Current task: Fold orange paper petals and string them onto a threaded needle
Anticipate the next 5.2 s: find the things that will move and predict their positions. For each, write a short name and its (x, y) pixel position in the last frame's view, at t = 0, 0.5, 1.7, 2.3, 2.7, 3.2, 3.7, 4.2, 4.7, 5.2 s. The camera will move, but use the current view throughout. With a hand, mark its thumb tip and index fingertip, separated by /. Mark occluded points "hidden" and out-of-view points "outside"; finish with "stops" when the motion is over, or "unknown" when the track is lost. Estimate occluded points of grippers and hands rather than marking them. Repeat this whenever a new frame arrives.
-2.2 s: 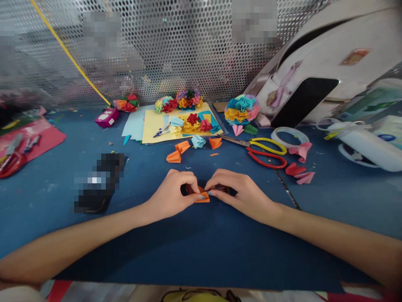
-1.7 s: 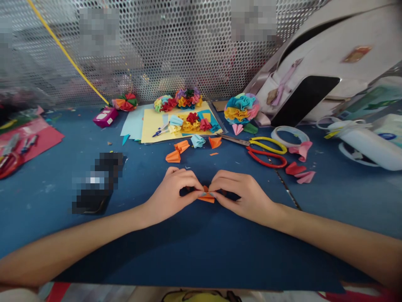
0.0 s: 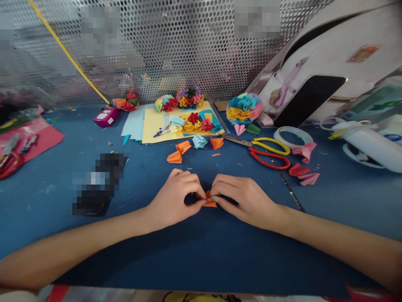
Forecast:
folded orange paper petal: (210, 200) (209, 200) (207, 193) (210, 199) (211, 198) (206, 200) (203, 194) (208, 202) (209, 204) (209, 207)
metal needle: hidden hidden (222, 189) (236, 194) (227, 188) (218, 195) (216, 192) (210, 193) (212, 194) (212, 196)
left hand: (204, 198)/(202, 203) (203, 197)/(200, 202) (200, 189)/(202, 193) (201, 197)/(205, 200) (202, 199)/(205, 203) (200, 194)/(203, 196) (202, 193)/(200, 191) (210, 199)/(210, 194) (207, 195)/(212, 200) (209, 198)/(211, 203)
right hand: (214, 195)/(214, 201) (213, 196)/(214, 201) (239, 179)/(237, 188) (238, 165)/(238, 185) (243, 160)/(237, 178) (230, 175)/(223, 188) (227, 174)/(222, 186) (221, 186)/(216, 190) (217, 191)/(217, 195) (218, 193)/(218, 197)

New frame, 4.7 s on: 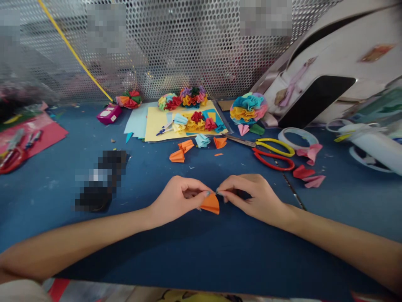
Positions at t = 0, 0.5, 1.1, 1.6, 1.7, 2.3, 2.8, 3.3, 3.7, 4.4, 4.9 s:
folded orange paper petal: (211, 204) (211, 207) (210, 213) (211, 214) (210, 213) (209, 210) (213, 211) (215, 206) (214, 208) stops
left hand: (209, 195)/(214, 199) (211, 198)/(214, 202) (214, 199)/(209, 206) (213, 198)/(206, 206) (214, 198)/(206, 205) (220, 206)/(202, 201) (211, 204)/(206, 199) (213, 198)/(214, 200) (209, 197)/(210, 205) (213, 201)/(211, 207) (211, 200)/(205, 207)
right hand: (220, 191)/(219, 195) (221, 192)/(221, 197) (220, 194)/(220, 200) (221, 194)/(220, 197) (221, 193)/(219, 196) (221, 193)/(219, 197) (215, 201)/(214, 203) (217, 193)/(218, 197) (217, 196)/(219, 198) (223, 202)/(222, 208) (218, 205)/(219, 208)

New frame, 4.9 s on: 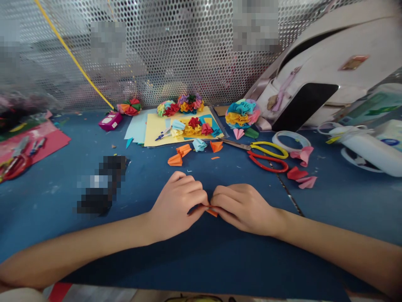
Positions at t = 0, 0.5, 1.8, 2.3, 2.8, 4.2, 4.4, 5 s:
folded orange paper petal: (212, 211) (211, 213) (210, 200) (209, 207) (209, 197) (213, 209) (210, 208) (199, 190)
metal needle: hidden hidden hidden hidden (199, 194) hidden (216, 199) (197, 176)
left hand: (207, 202)/(201, 209) (207, 203)/(200, 212) (208, 201)/(207, 202) (205, 202)/(198, 208) (207, 198)/(207, 197) (211, 202)/(204, 204) (210, 202)/(204, 204) (195, 186)/(198, 186)
right hand: (213, 206)/(216, 209) (213, 207)/(215, 211) (217, 191)/(213, 198) (214, 200)/(211, 204) (219, 191)/(213, 197) (212, 201)/(217, 205) (213, 196)/(217, 201) (199, 168)/(202, 176)

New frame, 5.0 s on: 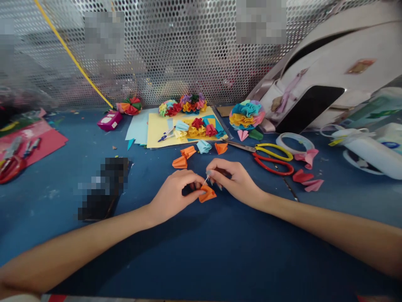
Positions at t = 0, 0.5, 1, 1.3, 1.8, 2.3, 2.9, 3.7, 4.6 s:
folded orange paper petal: (207, 194) (208, 194) (207, 191) (205, 185) (207, 196) (206, 190) (200, 188) (199, 197) (199, 189)
left hand: (203, 190)/(206, 190) (203, 189)/(204, 184) (201, 190)/(203, 182) (198, 187)/(198, 179) (203, 192)/(201, 183) (201, 187)/(202, 186) (197, 185)/(202, 168) (204, 188)/(206, 175) (198, 178)/(202, 167)

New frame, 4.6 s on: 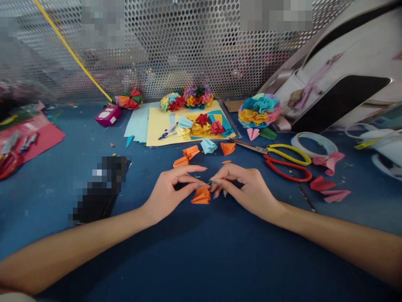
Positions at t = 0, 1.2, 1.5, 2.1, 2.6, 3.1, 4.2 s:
folded orange paper petal: (202, 196) (200, 201) (202, 208) (203, 209) (202, 209) (206, 210) (208, 201)
metal needle: (208, 184) (207, 190) (206, 190) (206, 193) (212, 191) hidden hidden
left hand: (201, 184)/(205, 171) (202, 192)/(208, 181) (205, 195)/(206, 180) (209, 200)/(206, 181) (213, 207)/(205, 181) (209, 204)/(212, 175) (204, 196)/(216, 175)
right hand: (215, 179)/(215, 185) (212, 181)/(213, 185) (211, 182)/(211, 184) (210, 187)/(211, 192) (207, 196)/(206, 199) (207, 199)/(211, 206) (210, 194)/(212, 199)

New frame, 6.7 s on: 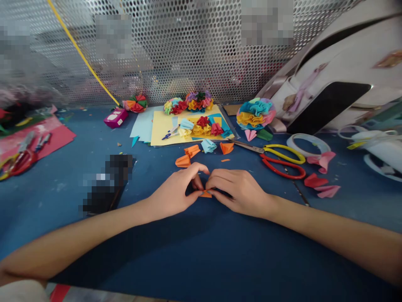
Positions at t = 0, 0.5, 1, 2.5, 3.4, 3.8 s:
folded orange paper petal: (205, 194) (206, 192) (205, 184) (200, 183) (205, 181) (226, 159)
left hand: (199, 192)/(210, 177) (200, 194)/(208, 178) (197, 186)/(207, 180) (195, 185)/(200, 183) (198, 183)/(201, 182) (194, 178)/(197, 177)
right hand: (210, 189)/(209, 192) (209, 188)/(209, 190) (222, 156)/(223, 164) (212, 190)/(200, 190) (212, 183)/(210, 182) (233, 161)/(230, 162)

